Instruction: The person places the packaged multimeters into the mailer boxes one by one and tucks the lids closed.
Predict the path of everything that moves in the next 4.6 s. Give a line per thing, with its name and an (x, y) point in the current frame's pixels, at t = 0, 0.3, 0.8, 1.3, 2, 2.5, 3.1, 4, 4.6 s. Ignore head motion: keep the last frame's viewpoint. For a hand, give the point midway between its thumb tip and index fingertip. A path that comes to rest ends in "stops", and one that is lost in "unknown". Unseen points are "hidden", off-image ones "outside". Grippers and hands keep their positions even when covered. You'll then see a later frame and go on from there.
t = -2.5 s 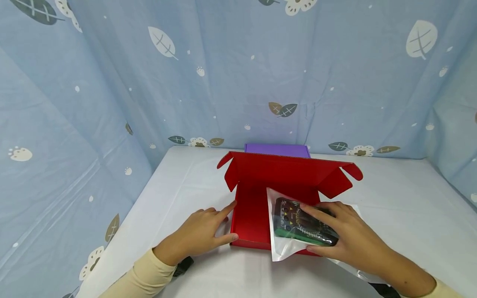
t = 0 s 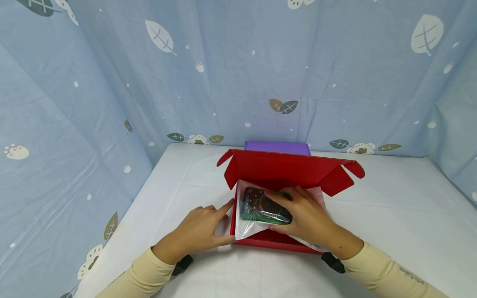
right hand: (266, 213) (266, 213) (266, 213) (266, 214) (268, 218) (271, 214) (290, 210) (383, 168) (343, 175)

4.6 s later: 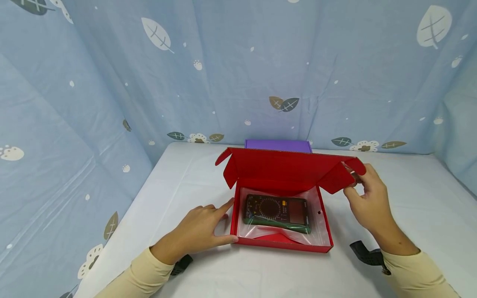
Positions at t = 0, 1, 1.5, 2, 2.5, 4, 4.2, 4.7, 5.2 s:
left hand: (234, 221) (234, 219) (222, 192) (225, 179) (230, 181) (227, 181) stops
right hand: (344, 174) (339, 172) (339, 173) (339, 172) (335, 172) (325, 187) (325, 188) (333, 184) (332, 185)

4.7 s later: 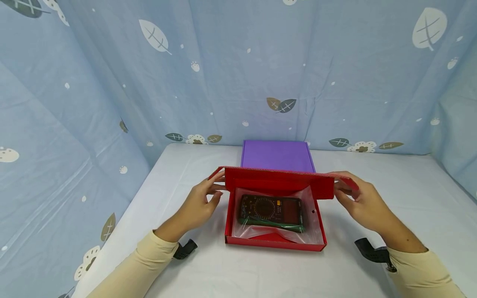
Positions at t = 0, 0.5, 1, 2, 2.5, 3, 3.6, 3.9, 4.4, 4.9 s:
red mailer box: (275, 205) (275, 206) (276, 209) (276, 210) (276, 211) stops
left hand: (222, 183) (221, 184) (221, 186) (222, 190) (219, 191) (220, 193) (220, 195) (220, 196) (227, 200) (229, 203)
right hand: (330, 185) (329, 185) (328, 188) (329, 192) (327, 196) (325, 199) (325, 202) (325, 203) (324, 204) (322, 206)

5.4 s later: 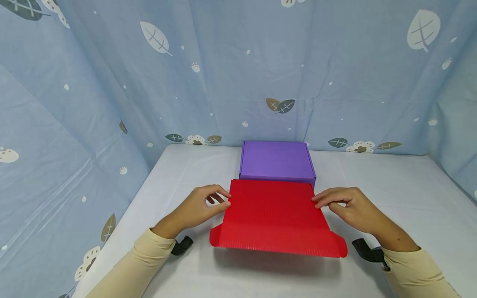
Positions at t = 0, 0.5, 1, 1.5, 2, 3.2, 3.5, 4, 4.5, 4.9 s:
left hand: (228, 204) (229, 206) (229, 208) (230, 210) (231, 211) (235, 249) (234, 245) stops
right hand: (322, 206) (321, 209) (319, 213) (320, 216) (320, 218) (319, 218) (319, 219) (318, 223) (315, 256) (317, 264)

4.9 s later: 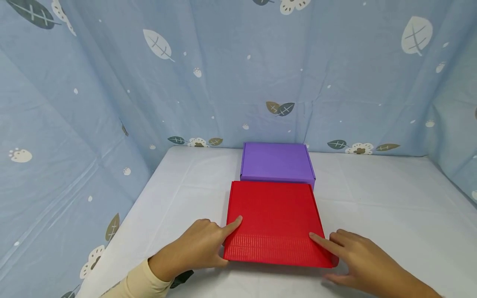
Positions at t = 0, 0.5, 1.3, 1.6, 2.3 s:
right hand: (316, 263) (320, 259) (318, 260) (316, 261) (313, 253)

